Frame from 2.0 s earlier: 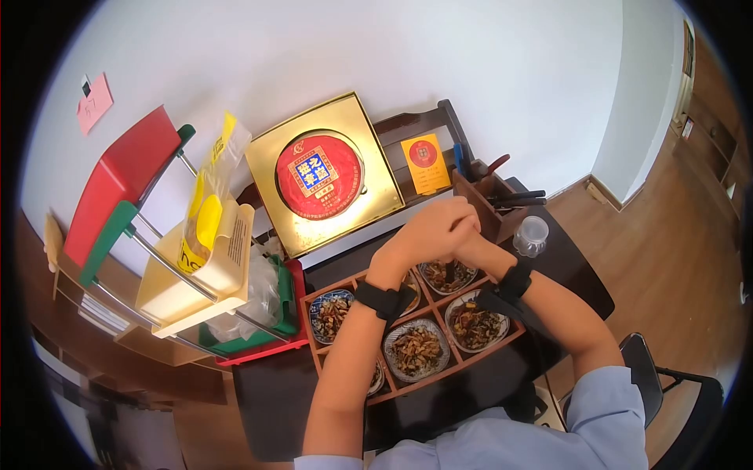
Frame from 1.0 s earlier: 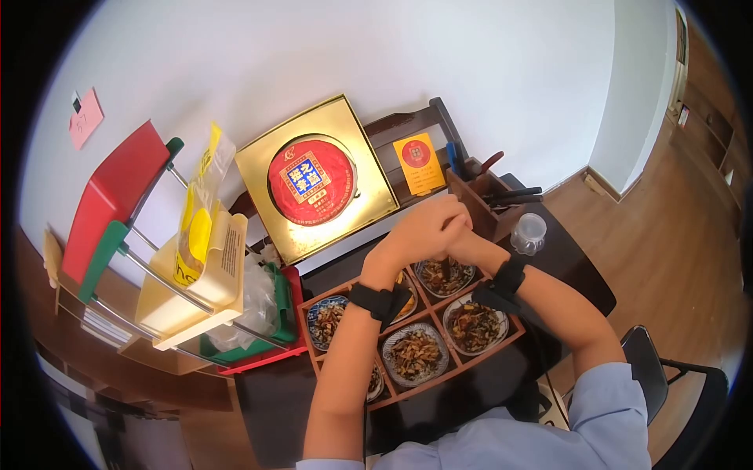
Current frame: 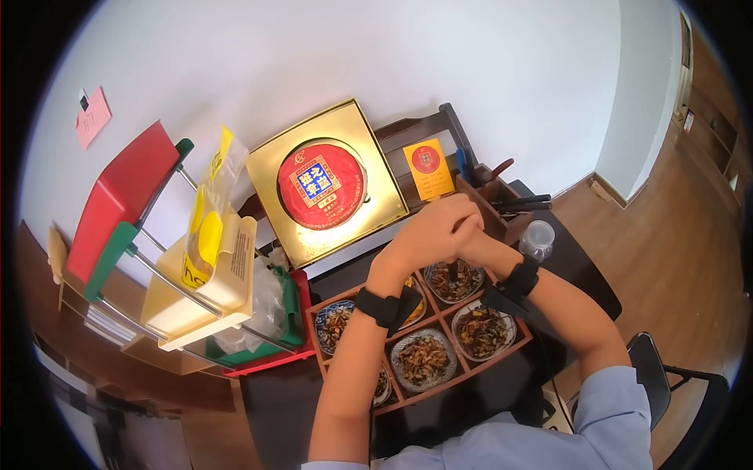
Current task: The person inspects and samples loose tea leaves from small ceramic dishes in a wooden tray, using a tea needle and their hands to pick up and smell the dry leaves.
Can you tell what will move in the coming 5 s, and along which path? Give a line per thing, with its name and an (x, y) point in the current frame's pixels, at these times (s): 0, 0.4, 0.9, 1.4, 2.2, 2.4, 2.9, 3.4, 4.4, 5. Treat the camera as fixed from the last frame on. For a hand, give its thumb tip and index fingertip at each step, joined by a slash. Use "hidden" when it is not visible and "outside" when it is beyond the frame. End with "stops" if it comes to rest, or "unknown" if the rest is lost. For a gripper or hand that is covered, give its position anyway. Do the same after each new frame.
left hand: (472, 219)/(471, 225) (474, 226)/(474, 232) (476, 230)/(472, 233) (476, 227)/(473, 233) (468, 229)/(469, 233) (468, 222)/(470, 227) (465, 224)/(467, 232) (458, 219)/(463, 229) (452, 217)/(456, 227) (450, 215)/(455, 224)

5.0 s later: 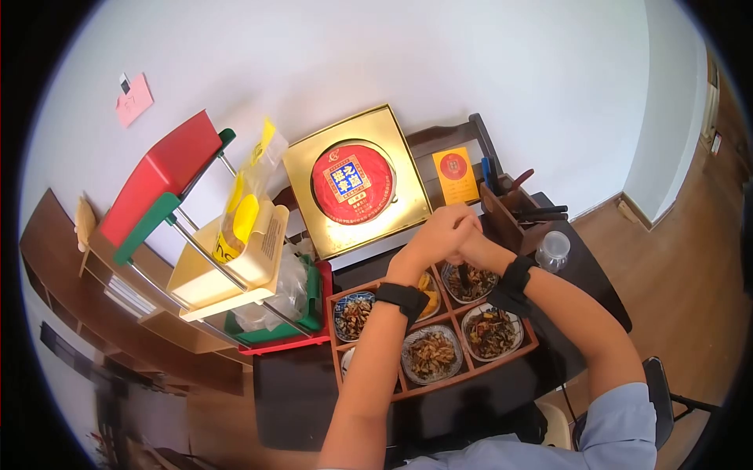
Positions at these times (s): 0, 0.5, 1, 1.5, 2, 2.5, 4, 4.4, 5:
left hand: (467, 217)/(472, 226) (474, 219)/(477, 228) (483, 223)/(484, 229) (471, 216)/(473, 223) (488, 222)/(489, 229) (485, 217)/(485, 224) (482, 226)/(483, 233) stops
right hand: (433, 232)/(441, 240) (440, 241)/(448, 244) (446, 238)/(453, 247) (435, 230)/(447, 241) (451, 234)/(464, 244) (450, 238)/(445, 233) unknown

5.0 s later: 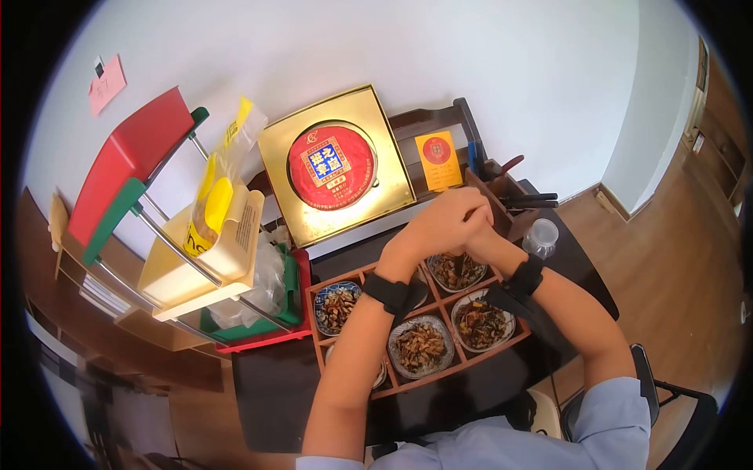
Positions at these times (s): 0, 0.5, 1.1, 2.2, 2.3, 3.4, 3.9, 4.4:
right hand: (433, 224)/(448, 233) (436, 226)/(448, 237) (439, 223)/(451, 231) (427, 227)/(445, 239) (426, 232)/(442, 243) (436, 234)/(449, 237) (435, 238)/(431, 230) (437, 235)/(437, 232)

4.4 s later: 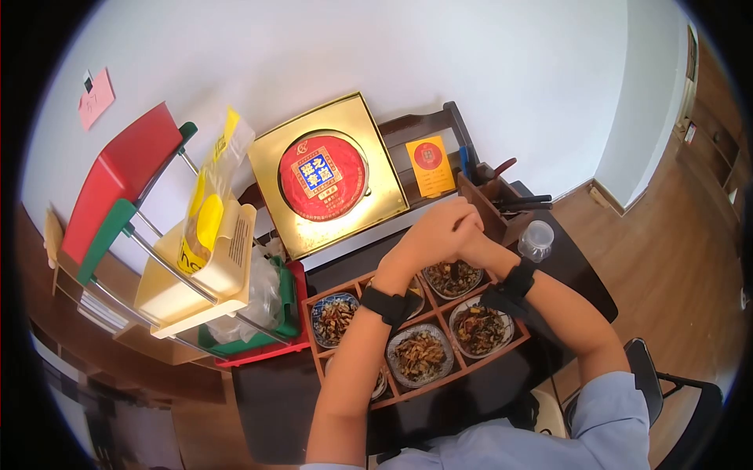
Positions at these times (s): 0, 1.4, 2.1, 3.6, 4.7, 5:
left hand: (471, 219)/(471, 226) (477, 217)/(477, 223) (477, 218)/(478, 224) (472, 219)/(472, 226) (458, 213)/(465, 222) (457, 206)/(463, 219)
right hand: (432, 243)/(431, 239) (430, 234)/(442, 239) (433, 237)/(434, 230) (431, 246)/(439, 246) (417, 235)/(431, 241) (420, 236)/(431, 240)

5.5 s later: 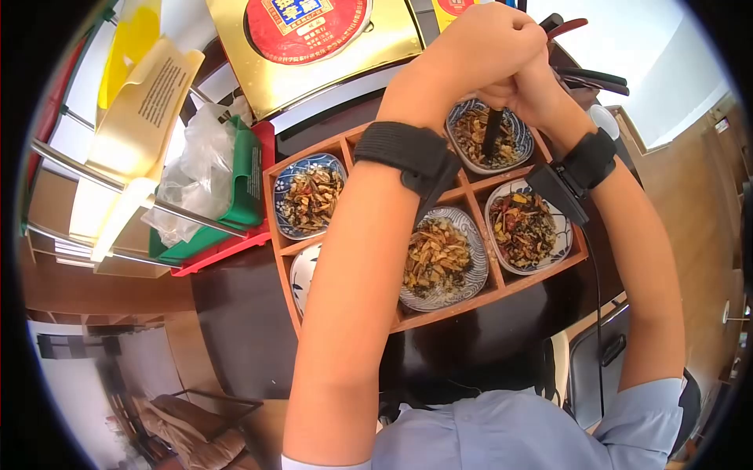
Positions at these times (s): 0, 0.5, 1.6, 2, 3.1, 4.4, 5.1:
dark tea needle: (491, 133) (494, 134) (513, 141) (487, 274) (503, 133) stops
left hand: (537, 35)/(534, 54) (531, 37)/(532, 62) (548, 37)/(548, 63) (605, 132)/(575, 148) (516, 36)/(520, 58) (507, 29)/(515, 56) (509, 31)/(516, 57)
right hand: (483, 37)/(495, 68) (482, 40)/(481, 56) (475, 49)/(479, 56) (452, 112)/(477, 143) (445, 57)/(456, 68) (441, 43)/(455, 59) (446, 47)/(463, 63)

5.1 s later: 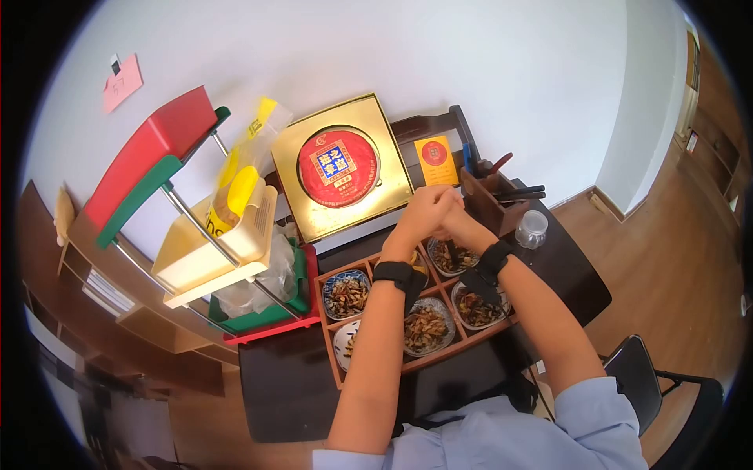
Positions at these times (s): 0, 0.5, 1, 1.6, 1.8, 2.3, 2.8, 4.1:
dark tea needle: (453, 253) (439, 245) (413, 256) (410, 261) (409, 259) (414, 261) (424, 248) (449, 248)
left hand: (450, 194)/(456, 205) (453, 182)/(457, 194) (419, 184)/(425, 199) (407, 186)/(418, 199) (404, 183)/(417, 197) (411, 184)/(420, 198) (418, 170)/(430, 186) (456, 193)/(460, 203)
right hand: (421, 205)/(431, 214) (421, 188)/(431, 203) (390, 195)/(404, 211) (378, 196)/(394, 211) stops

